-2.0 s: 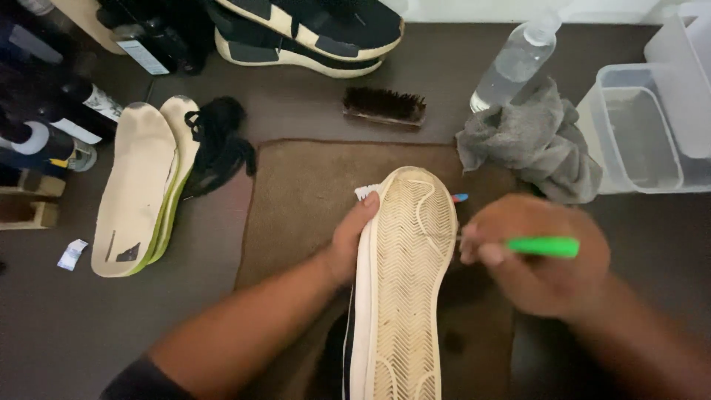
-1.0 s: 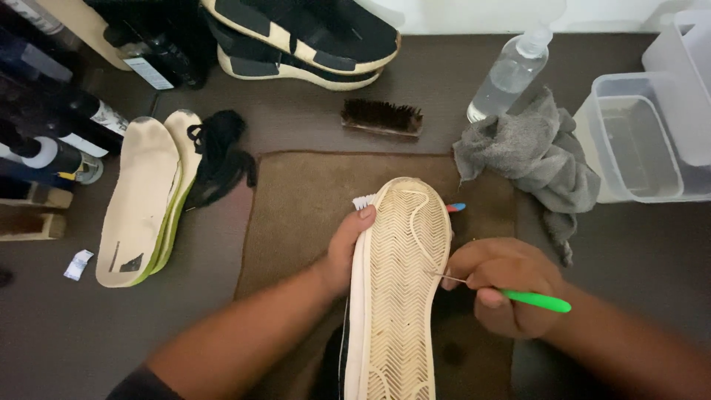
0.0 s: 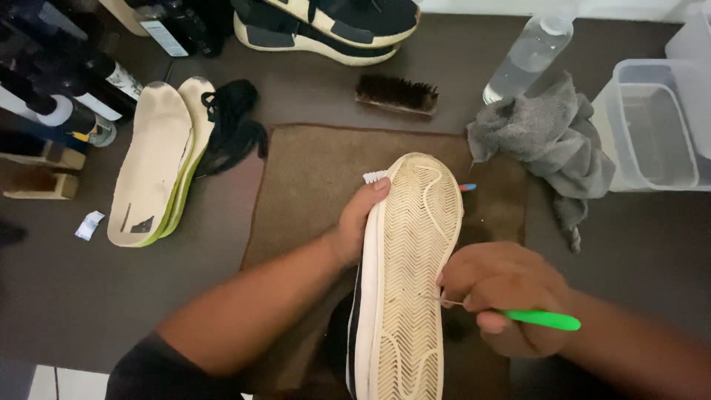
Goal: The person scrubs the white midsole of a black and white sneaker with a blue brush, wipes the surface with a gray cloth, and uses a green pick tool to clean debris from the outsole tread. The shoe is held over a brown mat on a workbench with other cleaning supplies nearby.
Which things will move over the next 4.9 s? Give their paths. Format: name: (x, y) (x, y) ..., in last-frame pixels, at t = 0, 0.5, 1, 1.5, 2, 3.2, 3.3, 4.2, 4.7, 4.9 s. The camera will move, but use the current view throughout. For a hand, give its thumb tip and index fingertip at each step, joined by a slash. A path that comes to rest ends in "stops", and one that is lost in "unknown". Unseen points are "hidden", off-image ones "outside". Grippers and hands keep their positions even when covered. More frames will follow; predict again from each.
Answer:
green-handled pick tool: (507, 314) (517, 313) (504, 309) (517, 256) (588, 161) (600, 148) (609, 141) (495, 323) (504, 313) (529, 284)
left hand: (387, 183)/(416, 195) (387, 183)/(418, 198) (387, 184)/(419, 196) (389, 184)/(418, 196) (390, 185)/(433, 190) (386, 187)/(431, 194) (385, 190)/(423, 196) (391, 187)/(422, 198) (391, 186)/(416, 204) (390, 187)/(415, 205)
right hand: (490, 320)/(472, 308) (494, 318)/(484, 306) (481, 316)/(473, 301) (508, 263)/(483, 255) (583, 159)/(572, 145) (585, 145)/(577, 141) (606, 129)/(597, 135) (470, 327)/(458, 313) (482, 316)/(468, 303) (514, 282)/(488, 286)

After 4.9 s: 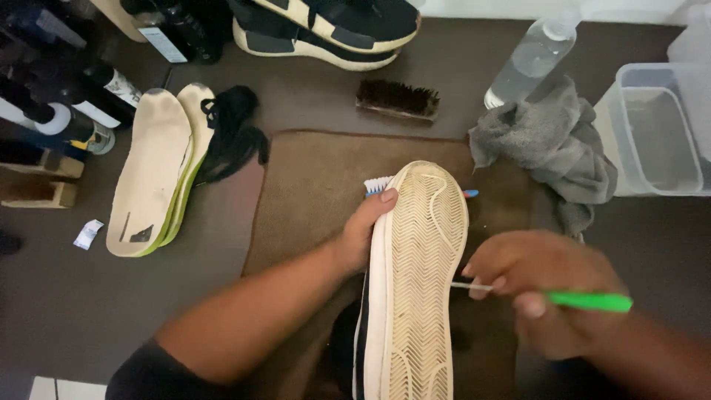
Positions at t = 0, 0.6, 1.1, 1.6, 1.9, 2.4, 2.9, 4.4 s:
green-handled pick tool: (540, 297) (513, 318) (505, 325) (498, 336) (495, 335) (502, 343) (496, 290) (487, 228)
left hand: (394, 193)/(419, 212) (393, 193)/(423, 206) (395, 194)/(425, 209) (396, 194)/(426, 204) (396, 193)/(426, 206) (396, 192)/(429, 205) (396, 195)/(433, 203) (396, 198)/(432, 194)
right hand: (526, 297)/(497, 297) (496, 329)/(475, 312) (482, 333)/(469, 320) (476, 349)/(455, 327) (471, 349)/(456, 328) (475, 356)/(459, 335) (469, 292)/(457, 272) (469, 227)/(456, 221)

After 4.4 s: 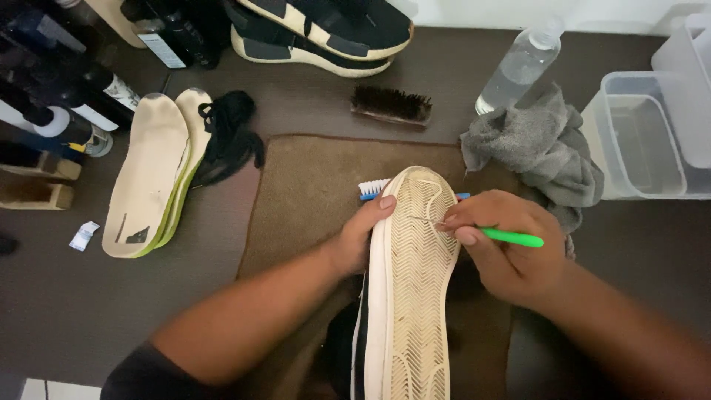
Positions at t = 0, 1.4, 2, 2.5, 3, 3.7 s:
green-handled pick tool: (481, 231) (487, 252) stops
right hand: (464, 230)/(451, 224) (471, 246)/(458, 243) (464, 246)/(454, 244) stops

